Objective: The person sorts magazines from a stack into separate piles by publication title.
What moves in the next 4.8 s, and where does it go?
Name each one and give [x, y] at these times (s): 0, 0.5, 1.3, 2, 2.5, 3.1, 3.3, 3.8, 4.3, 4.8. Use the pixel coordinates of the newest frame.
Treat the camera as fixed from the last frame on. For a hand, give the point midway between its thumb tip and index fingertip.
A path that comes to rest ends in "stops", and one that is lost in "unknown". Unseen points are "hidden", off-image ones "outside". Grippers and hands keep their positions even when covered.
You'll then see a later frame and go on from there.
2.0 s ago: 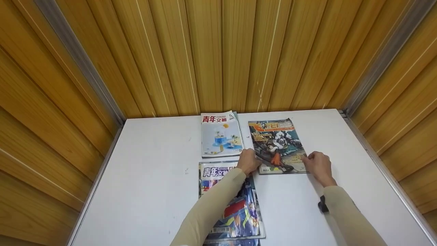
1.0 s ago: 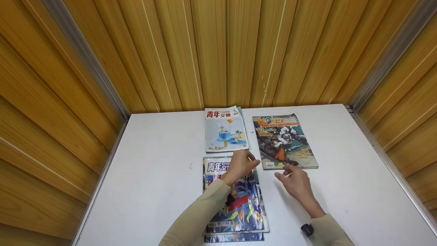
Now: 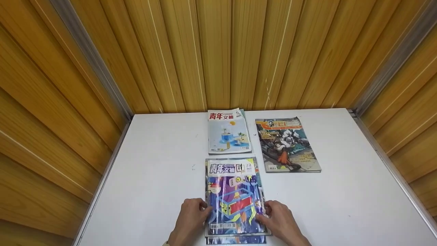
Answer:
purple illustrated magazine: [235, 196] [235, 196] [238, 198] [243, 200] [244, 199] [242, 194] [240, 192] [236, 189] [226, 183] [220, 178]
left hand: [215, 210] [214, 216] [221, 224] [229, 227] [232, 227] [227, 222] [226, 222] [220, 217] [212, 211] [207, 203]
right hand: [262, 213] [262, 216] [266, 218] [272, 221] [274, 216] [271, 211] [270, 210] [264, 205] [255, 199] [249, 195]

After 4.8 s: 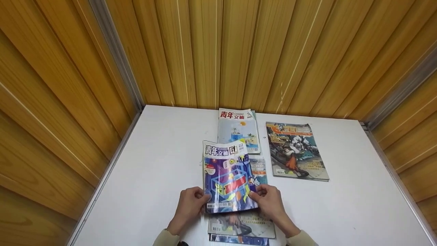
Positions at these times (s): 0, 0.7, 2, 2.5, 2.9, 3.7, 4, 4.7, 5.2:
purple illustrated magazine: [228, 176] [217, 162] [191, 143] [189, 139] stops
left hand: [212, 199] [200, 182] [176, 160] [174, 155] [172, 154] [170, 152] [170, 149] [183, 158] [201, 174]
right hand: [255, 196] [242, 179] [215, 157] [211, 155] [210, 153] [208, 154] [209, 155] [214, 164] [224, 176]

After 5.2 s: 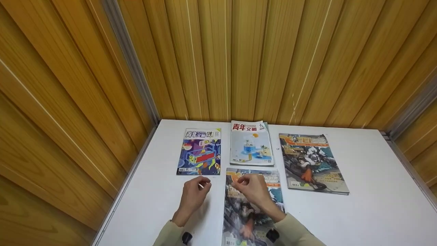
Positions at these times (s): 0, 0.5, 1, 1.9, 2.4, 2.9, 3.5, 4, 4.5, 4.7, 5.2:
comic magazine with orange title: [254, 209] [254, 209] [254, 209] [255, 208] [256, 208] [257, 209] [257, 210] [258, 210] [259, 209] [259, 208] [264, 209]
left hand: [214, 186] [226, 205] [227, 219] [229, 231] [230, 232] [234, 234] [235, 236] [237, 238] [240, 240] [241, 240] [246, 241]
right hand: [237, 187] [258, 206] [277, 224] [291, 239] [289, 239] [290, 241] [291, 242] [291, 240] [293, 239] [294, 239] [299, 238]

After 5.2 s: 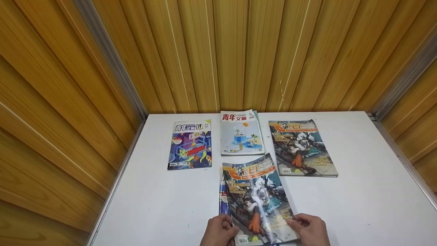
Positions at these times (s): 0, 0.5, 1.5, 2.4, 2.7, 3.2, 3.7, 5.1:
comic magazine with orange title: [257, 197] [268, 189] [286, 171] [297, 156] [297, 154] [297, 148] [298, 146] [302, 147]
left hand: [240, 230] [250, 220] [265, 196] [274, 179] [275, 176] [278, 169] [283, 168] [270, 173]
right hand: [292, 223] [304, 214] [318, 195] [324, 178] [324, 174] [327, 167] [331, 166] [314, 187]

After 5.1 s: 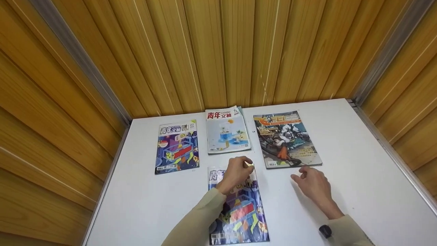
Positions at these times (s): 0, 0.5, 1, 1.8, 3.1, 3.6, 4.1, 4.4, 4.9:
purple illustrated magazine: [238, 206] [238, 206] [238, 206] [236, 203] [237, 201] [236, 201] [236, 200] [234, 198] [229, 196]
left hand: [256, 167] [233, 190] [209, 212] [214, 227] [222, 226] [221, 227] [221, 227] [220, 226] [216, 226]
right hand: [300, 177] [279, 204] [269, 222] [268, 228] [270, 227] [268, 226] [267, 228] [266, 226] [262, 222]

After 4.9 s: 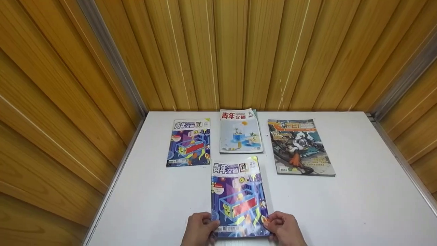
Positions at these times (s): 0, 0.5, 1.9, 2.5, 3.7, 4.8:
purple illustrated magazine: [238, 195] [231, 190] [219, 154] [207, 146] [186, 141] [189, 142]
left hand: [223, 224] [216, 217] [204, 175] [192, 166] [172, 160] [174, 160]
right hand: [268, 226] [261, 217] [245, 176] [231, 165] [208, 159] [212, 159]

